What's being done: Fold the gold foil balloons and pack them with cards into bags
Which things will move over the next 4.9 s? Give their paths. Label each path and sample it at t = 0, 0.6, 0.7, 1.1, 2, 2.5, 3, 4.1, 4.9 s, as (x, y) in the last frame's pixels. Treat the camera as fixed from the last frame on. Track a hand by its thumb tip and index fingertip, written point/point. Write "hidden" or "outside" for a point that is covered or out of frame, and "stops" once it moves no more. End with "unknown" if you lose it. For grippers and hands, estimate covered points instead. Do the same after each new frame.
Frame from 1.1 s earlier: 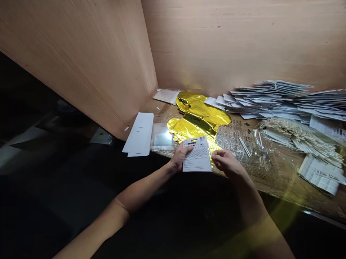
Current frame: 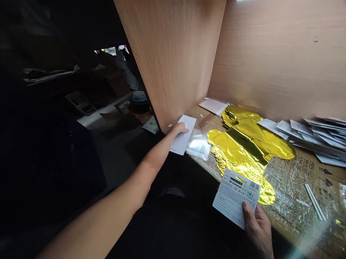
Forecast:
printed card packet in clear bag: (236, 198) (214, 202) (217, 206) (241, 209) (231, 200) (245, 195) (255, 197) (265, 183) (260, 199)
left hand: (193, 123)/(188, 125) (227, 157)/(220, 157) (235, 161)/(226, 161) (243, 171)/(241, 175) (240, 176)/(236, 177) (250, 182)/(246, 181) (257, 205)/(251, 191) (257, 192)/(260, 194) (243, 202)/(246, 205)
right hand: (243, 201)/(240, 193) (226, 199)/(215, 191) (228, 201)/(216, 194) (249, 207)/(241, 203) (241, 202)/(244, 200) (242, 208)/(233, 222) (253, 210)/(243, 212) (255, 206)/(247, 201) (262, 225)/(261, 223)

